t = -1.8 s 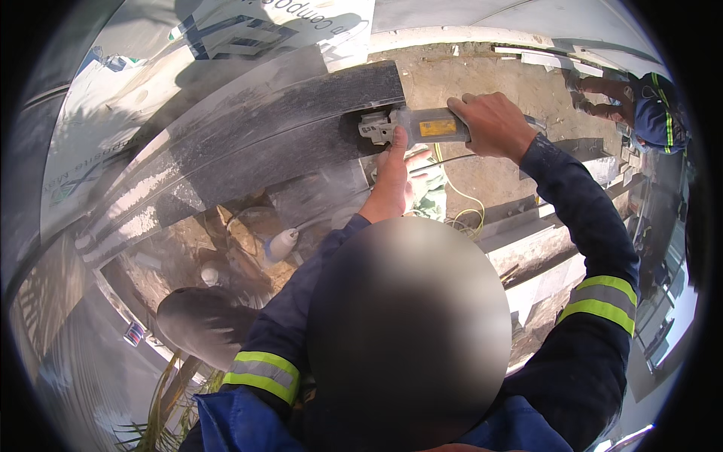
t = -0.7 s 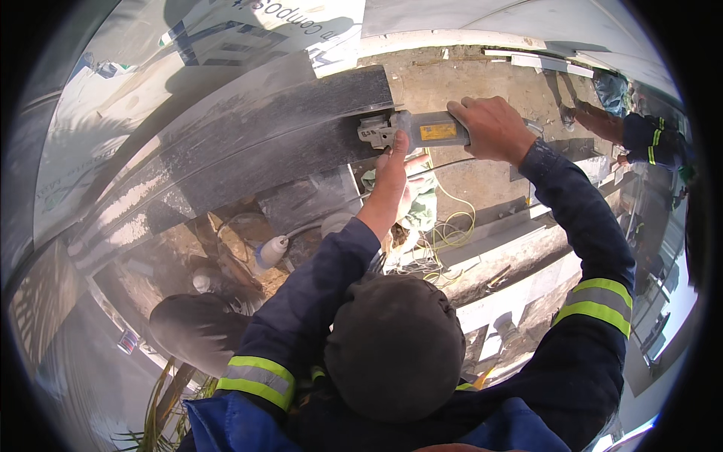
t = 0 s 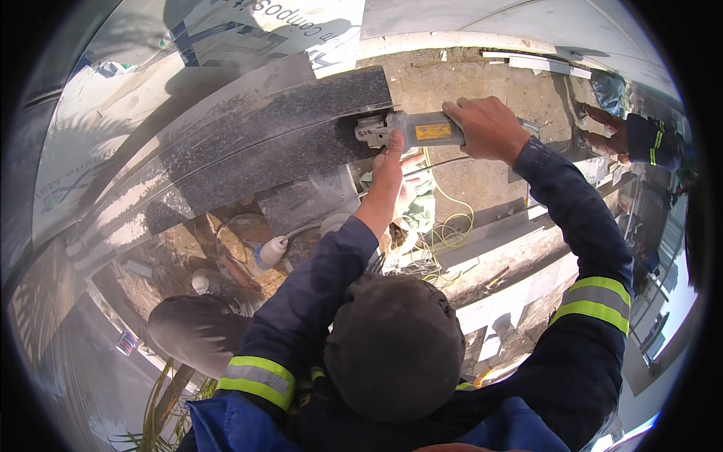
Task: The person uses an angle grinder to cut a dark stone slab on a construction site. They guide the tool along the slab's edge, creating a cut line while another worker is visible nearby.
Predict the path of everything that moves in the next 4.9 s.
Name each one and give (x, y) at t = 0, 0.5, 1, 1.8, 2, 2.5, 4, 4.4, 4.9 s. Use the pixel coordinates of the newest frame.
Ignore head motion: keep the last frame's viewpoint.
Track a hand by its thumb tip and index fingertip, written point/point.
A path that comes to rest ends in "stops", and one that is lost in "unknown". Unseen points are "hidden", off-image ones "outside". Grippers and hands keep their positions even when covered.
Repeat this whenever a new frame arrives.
grey angle grinder: (411, 130) (414, 129) (412, 128) (414, 129) (414, 129) (418, 129) (266, 141) (206, 203) (161, 225)
right hand: (467, 137)/(451, 112) (469, 134)/(454, 113) (467, 135)/(453, 112) (470, 136)/(454, 112) (469, 133)/(455, 113) (473, 134)/(460, 114) (305, 189)/(314, 157) (266, 238)/(247, 202) (230, 265)/(210, 243)

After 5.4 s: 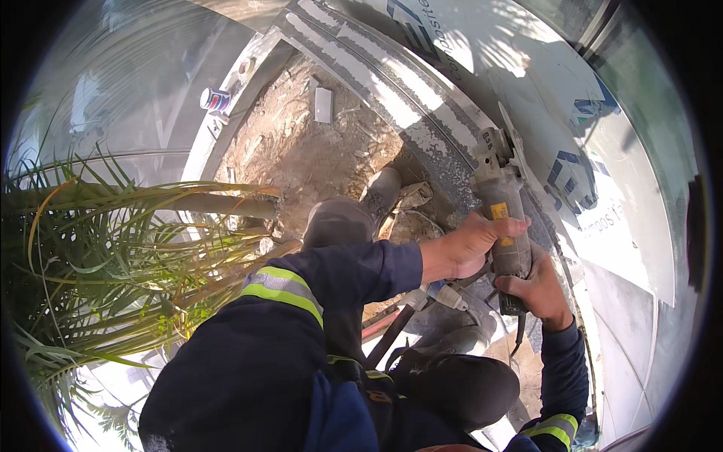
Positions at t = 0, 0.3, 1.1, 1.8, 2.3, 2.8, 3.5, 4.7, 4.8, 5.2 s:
grey angle grinder: (500, 201) (466, 181) (386, 231) (419, 295) (426, 288) (449, 284) (446, 372) (491, 317) (489, 318) (517, 309)
left hand: (523, 231)/(523, 219) (485, 199)/(491, 197) (379, 251)/(404, 262) (404, 325)/(416, 318) (416, 322)/(423, 314) (419, 262)/(435, 294) (423, 351)/(437, 306) (465, 240)/(457, 233) (460, 246)/(456, 233) (480, 275)/(487, 259)
right hand: (500, 284)/(500, 254) (454, 240)/(465, 215) (334, 283)/(384, 265) (361, 347)/(399, 321) (357, 315)/(421, 320) (383, 312)/(415, 302) (394, 379)/(400, 374) (471, 344)/(490, 333) (467, 343)/(487, 332) (486, 331)/(505, 321)

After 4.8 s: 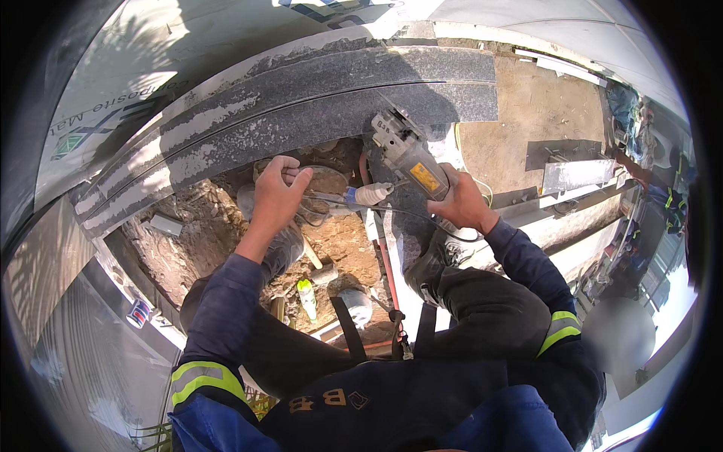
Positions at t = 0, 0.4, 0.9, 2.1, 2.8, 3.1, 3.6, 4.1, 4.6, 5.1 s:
grey angle grinder: (415, 163) (417, 127) (411, 139) (451, 166) (465, 169) (474, 165) (492, 168) (494, 185) (506, 167) (490, 156)
long dark stone strip: (275, 130) (275, 130) (275, 130) (283, 101) (271, 113) (265, 124) (281, 110) (275, 114) stops
left hand: (305, 172)/(293, 168) (341, 165)/(329, 148) (398, 176)/(393, 168) (310, 122)/(323, 93) (324, 119)/(336, 93) (325, 133)/(342, 96) (323, 135)/(344, 110) (319, 127)/(333, 105) (325, 121)/(325, 101) (402, 118)/(399, 90)
right hand: (429, 203)/(432, 172) (423, 177)/(428, 146) (428, 192)/(430, 155) (460, 204)/(468, 178) (467, 204)/(474, 178) (473, 199)/(480, 178) (475, 205)/(482, 185) (496, 224)/(506, 195) (509, 210)/(516, 176) (496, 202)/(499, 169)

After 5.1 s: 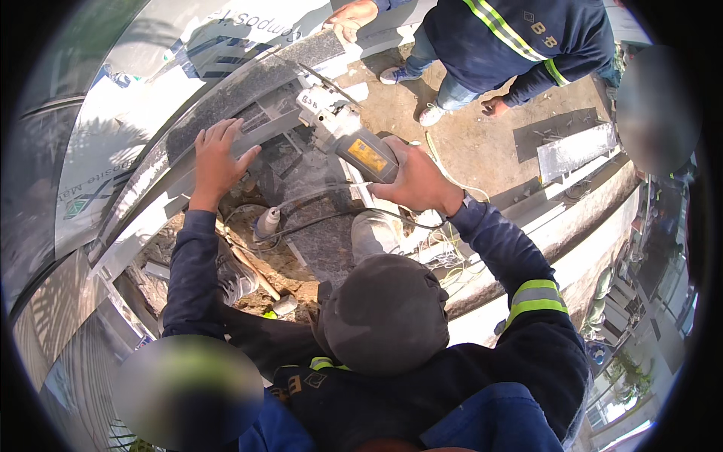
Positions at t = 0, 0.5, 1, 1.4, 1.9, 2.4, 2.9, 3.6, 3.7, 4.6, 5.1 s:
grey angle grinder: (351, 141) (315, 134) (344, 131) (375, 124) (338, 167) (338, 162) (358, 167) (356, 118) (356, 118) (354, 116) (354, 123)
left hand: (252, 142)/(239, 121) (273, 134)/(307, 112) (299, 120)/(319, 101) (321, 105)/(353, 93) (300, 171)/(325, 144) (406, 235)/(418, 235) (369, 196)/(374, 181) (381, 125)/(384, 123) (381, 124)/(384, 123) (303, 117)/(272, 110) (310, 119)/(275, 110)
right hand: (375, 189)/(378, 152) (349, 180)/(355, 141) (361, 180)/(374, 139) (365, 171)/(375, 142) (359, 204)/(352, 168) (372, 185)/(368, 161) (386, 211)/(383, 179) (386, 165)/(390, 134) (384, 164)/(390, 135) (383, 158)/(390, 129) (380, 165)/(388, 134)

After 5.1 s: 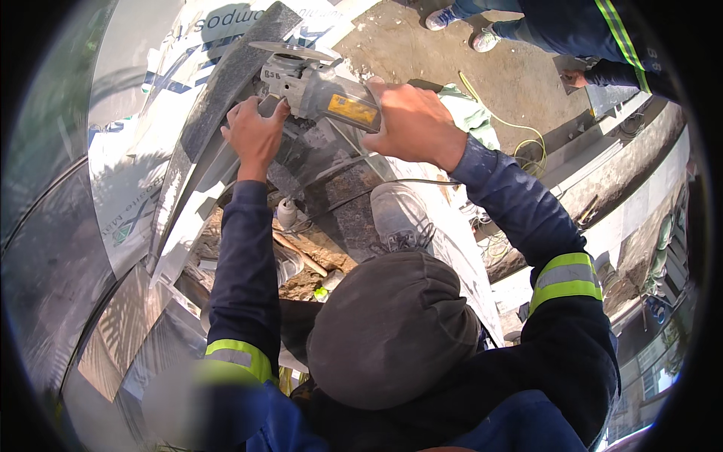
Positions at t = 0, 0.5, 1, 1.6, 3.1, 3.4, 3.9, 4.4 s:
grey angle grinder: (330, 97) (333, 94) (333, 94) (335, 93) (340, 94) (308, 105) (304, 104) (324, 92)
left hand: (291, 102)/(259, 102) (298, 102)/(258, 98) (300, 102)/(259, 97) (302, 102)/(258, 96) (288, 101)/(258, 96) (285, 113)/(263, 103) (280, 119)/(269, 105) (281, 110)/(263, 97)
right hand: (374, 137)/(377, 96) (375, 129)/(384, 95) (375, 131)/(385, 96) (376, 129)/(387, 93) (381, 132)/(386, 93) (359, 142)/(360, 96) (349, 147)/(351, 100) (369, 134)/(373, 87)

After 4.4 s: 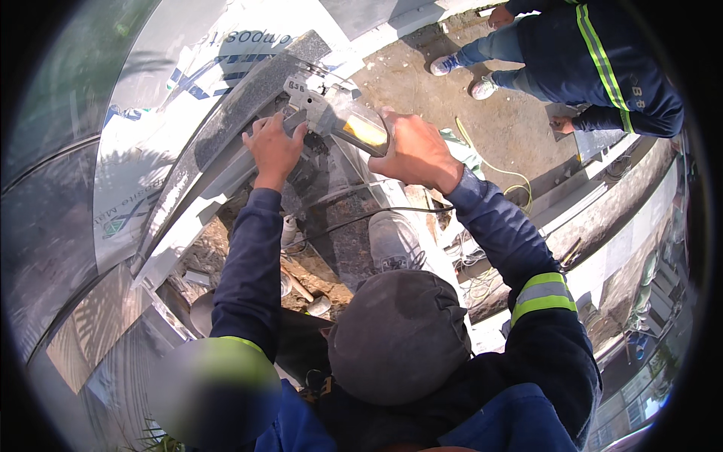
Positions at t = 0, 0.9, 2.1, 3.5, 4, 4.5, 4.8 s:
grey angle grinder: (345, 120) (351, 120) (421, 121) (411, 120) (404, 105) (413, 124) (432, 132)
left hand: (297, 133)/(281, 117) (302, 128)/(280, 118) (308, 128)/(290, 124) (310, 128)/(290, 122) (303, 135)/(289, 124) (295, 140)/(291, 129) (299, 155)/(297, 134)
right hand: (379, 161)/(386, 122) (386, 161)/(392, 127) (410, 171)/(419, 149) (396, 165)/(407, 147) (380, 150)/(397, 139) (394, 165)/(411, 149) (412, 171)/(427, 158)

